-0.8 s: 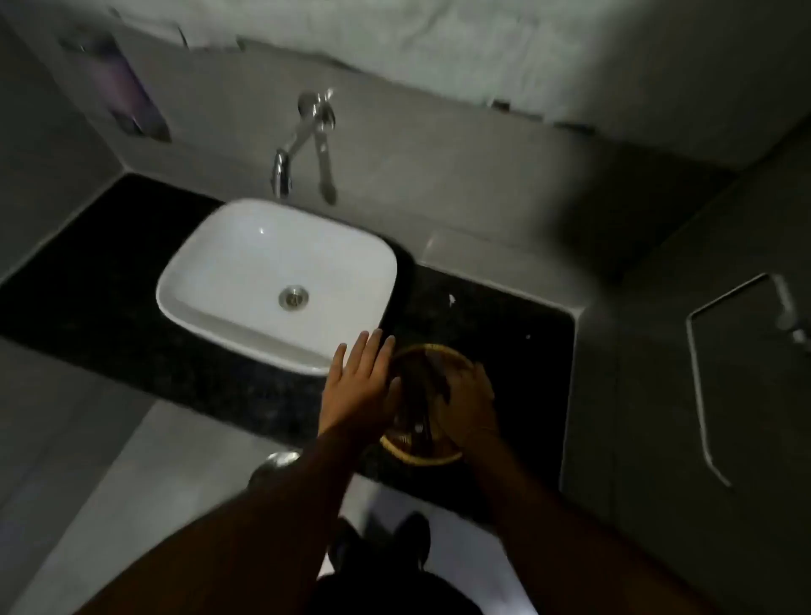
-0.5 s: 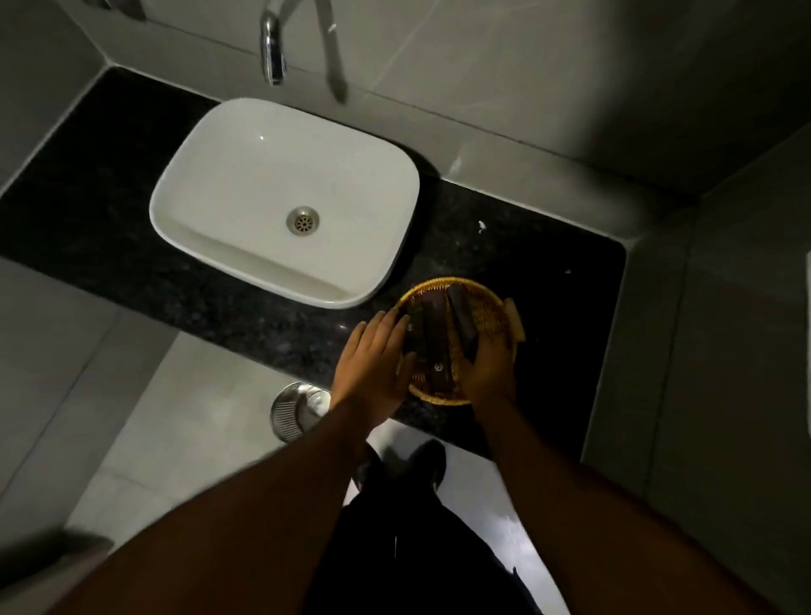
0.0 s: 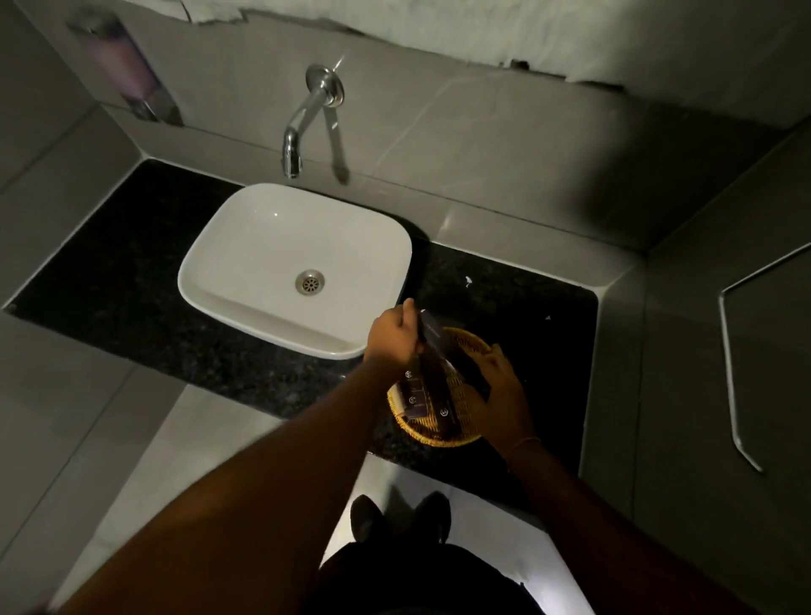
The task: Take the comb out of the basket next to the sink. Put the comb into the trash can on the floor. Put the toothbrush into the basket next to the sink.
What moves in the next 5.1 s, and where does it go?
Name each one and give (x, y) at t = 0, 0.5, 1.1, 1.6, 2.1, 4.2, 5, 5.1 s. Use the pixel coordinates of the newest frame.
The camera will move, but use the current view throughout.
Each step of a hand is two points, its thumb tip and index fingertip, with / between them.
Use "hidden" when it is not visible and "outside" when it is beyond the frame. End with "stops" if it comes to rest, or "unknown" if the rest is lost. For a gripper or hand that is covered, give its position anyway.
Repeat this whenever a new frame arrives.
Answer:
slim dark cardboard box: (447, 349) (441, 346) (446, 337) (452, 374) (427, 398) (276, 454) hidden hidden
white toothbrush: hidden hidden hidden hidden hidden (376, 434) (451, 368) (455, 379)
left hand: (410, 300)/(421, 333) (402, 295)/(401, 336) (462, 351)/(445, 340) (440, 369)/(454, 348) (458, 402)/(442, 360) (245, 477)/(262, 483) (450, 373)/(459, 374) (458, 370)/(463, 375)
right hand: (462, 386)/(464, 356) (464, 380)/(463, 350) (460, 302)/(445, 318) (444, 368)/(435, 377) (438, 386)/(423, 393) (377, 441)/(385, 473) (500, 370)/(485, 383) (497, 381)/(489, 389)

